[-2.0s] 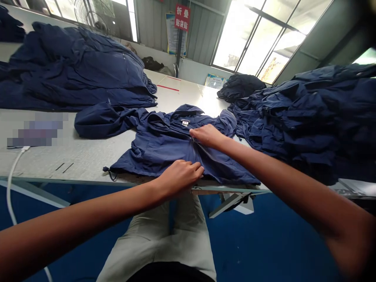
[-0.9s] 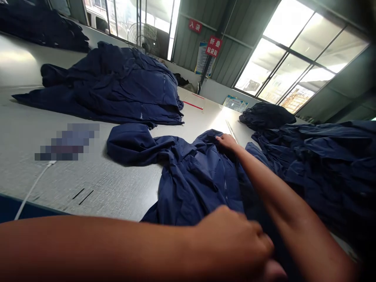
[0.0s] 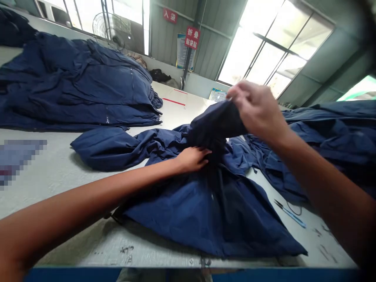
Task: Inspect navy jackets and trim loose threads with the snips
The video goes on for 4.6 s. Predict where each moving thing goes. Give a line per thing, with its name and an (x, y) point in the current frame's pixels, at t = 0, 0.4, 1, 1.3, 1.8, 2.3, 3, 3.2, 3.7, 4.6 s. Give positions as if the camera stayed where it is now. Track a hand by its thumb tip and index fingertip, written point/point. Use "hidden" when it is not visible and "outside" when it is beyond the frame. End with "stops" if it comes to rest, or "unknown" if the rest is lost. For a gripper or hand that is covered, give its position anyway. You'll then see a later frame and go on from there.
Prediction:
navy hooded jacket: (203, 188) (208, 198) (196, 199) (193, 198) (195, 192) (195, 197) (200, 198) (199, 197) (201, 197) (204, 194)
left hand: (206, 164)/(209, 156) (170, 181)/(180, 167) (179, 182)/(192, 170) (171, 176)/(181, 181) (172, 168)/(182, 172) (178, 182)/(184, 180) (182, 198)/(186, 175) (177, 179)/(184, 170) (186, 177)/(194, 175) (189, 166)/(185, 167)
right hand: (228, 95)/(226, 105) (235, 168)/(228, 158) (201, 201)/(201, 174) (199, 198)/(194, 169) (206, 217)/(199, 197) (201, 202)/(196, 193) (209, 172)/(207, 174) (213, 167)/(211, 165) (203, 177)/(207, 169) (221, 169)/(215, 164)

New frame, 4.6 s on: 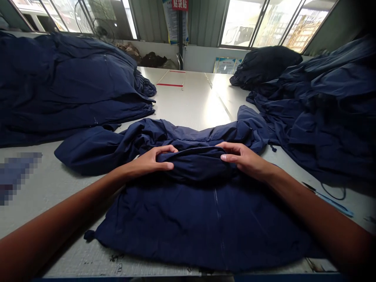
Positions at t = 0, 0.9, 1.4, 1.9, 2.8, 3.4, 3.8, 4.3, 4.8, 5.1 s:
navy hooded jacket: (200, 192) (197, 192) (193, 189) (199, 196) (198, 194) (196, 196) (197, 196) (200, 198) (202, 197) (209, 200)
left hand: (177, 161)/(177, 161) (172, 143)/(177, 154) (171, 146)/(176, 155) (171, 143)/(175, 152) (177, 157)/(168, 164) (173, 145)/(175, 149) (171, 143)/(173, 147) (190, 166)/(194, 162) (198, 169)/(201, 171) (212, 192)/(210, 197)
right hand: (219, 158)/(213, 152) (219, 151)/(213, 152) (221, 151)/(218, 152) (220, 149)/(215, 149) (210, 169)/(205, 158) (206, 180)/(198, 154) (211, 168)/(202, 161) (212, 164)/(207, 160) stops

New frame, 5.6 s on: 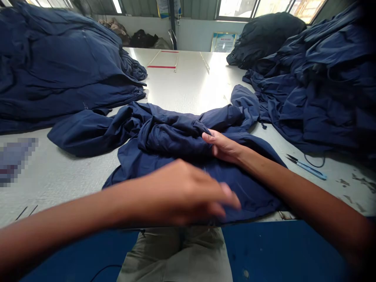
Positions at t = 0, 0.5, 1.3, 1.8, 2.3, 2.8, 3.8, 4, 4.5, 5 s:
navy hooded jacket: (188, 157) (185, 165) (182, 165) (183, 170) (186, 172) (187, 173) (183, 170) (178, 169) (182, 171) (187, 154)
left hand: (212, 210)/(207, 177) (174, 151)/(163, 120) (151, 141)/(152, 138) (155, 130)/(158, 132) (156, 133)/(162, 134) (154, 133)/(162, 134) (149, 121)/(155, 126) (148, 137)/(148, 118) (132, 198)/(149, 199) (178, 48)/(179, 32)
right hand: (199, 137)/(191, 133) (204, 124)/(202, 123) (198, 134)/(200, 133) (193, 139)/(195, 141) (198, 132)/(190, 134) (199, 133)/(189, 134) (197, 130)/(194, 133) (199, 143)/(199, 149) (218, 208)/(194, 205) (250, 40)/(258, 32)

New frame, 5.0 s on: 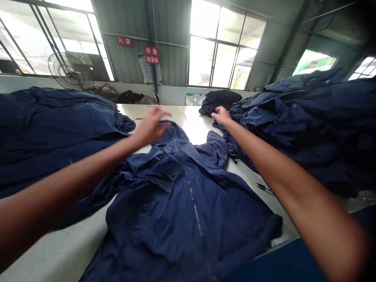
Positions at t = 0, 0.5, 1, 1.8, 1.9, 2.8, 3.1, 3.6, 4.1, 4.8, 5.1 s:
navy hooded jacket: (182, 200) (187, 188) (185, 202) (193, 203) (188, 198) (183, 197) (186, 198) (187, 195) (188, 194) (188, 192) (184, 193)
left hand: (171, 126)/(171, 118) (181, 177)/(185, 171) (169, 167)/(173, 163) (201, 166)/(199, 155) (202, 166)/(200, 153) (194, 179)/(191, 164) stops
right hand: (212, 113)/(216, 109) (216, 134)/(220, 133) (209, 106)/(213, 81) (209, 174)/(208, 165) (203, 164)/(203, 156) (201, 176)/(199, 170) (205, 170)/(202, 172) (205, 183)/(199, 168) (208, 172)/(204, 161) (205, 184)/(197, 171) (201, 185)/(195, 170)

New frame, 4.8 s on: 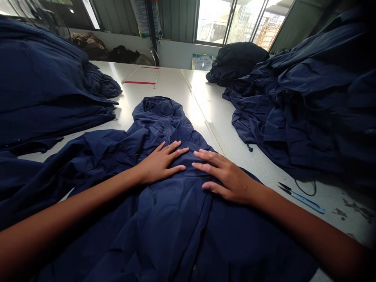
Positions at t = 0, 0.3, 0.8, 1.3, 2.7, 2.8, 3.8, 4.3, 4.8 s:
navy hooded jacket: (176, 190) (172, 188) (166, 180) (143, 196) (166, 154) (168, 143) (171, 144) (163, 142) (160, 141)
left hand: (186, 168)/(188, 148) (182, 151)/(187, 142) (157, 252)/(163, 221) (146, 265)/(162, 211) (157, 203)/(168, 170) (161, 189)/(170, 162) (157, 185)/(150, 185) (160, 187)/(152, 186) (160, 187)/(151, 187)
right hand: (202, 182)/(193, 162) (197, 179)/(191, 157) (204, 160)/(198, 145) (172, 205)/(177, 162) (177, 199)/(177, 166) (179, 185)/(177, 157) (180, 180)/(177, 158) (185, 178)/(179, 162) (186, 174)/(180, 162)

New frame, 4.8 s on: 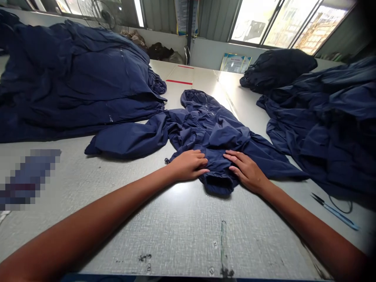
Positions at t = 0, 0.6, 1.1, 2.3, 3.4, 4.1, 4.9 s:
navy hooded jacket: (211, 137) (221, 140) (223, 142) (224, 143) (227, 143) (226, 145) (222, 146)
left hand: (210, 172)/(200, 170) (215, 191)/(208, 177) (214, 181)/(212, 188) (219, 186)/(212, 187) (204, 176)/(204, 177) (211, 180)/(218, 177) (215, 194)/(203, 198)
right hand: (230, 167)/(224, 157) (225, 191)/(225, 186) (225, 185)/(224, 188) (229, 183)/(227, 183) (240, 180)/(231, 166) (241, 184)/(229, 170) (236, 194)/(250, 200)

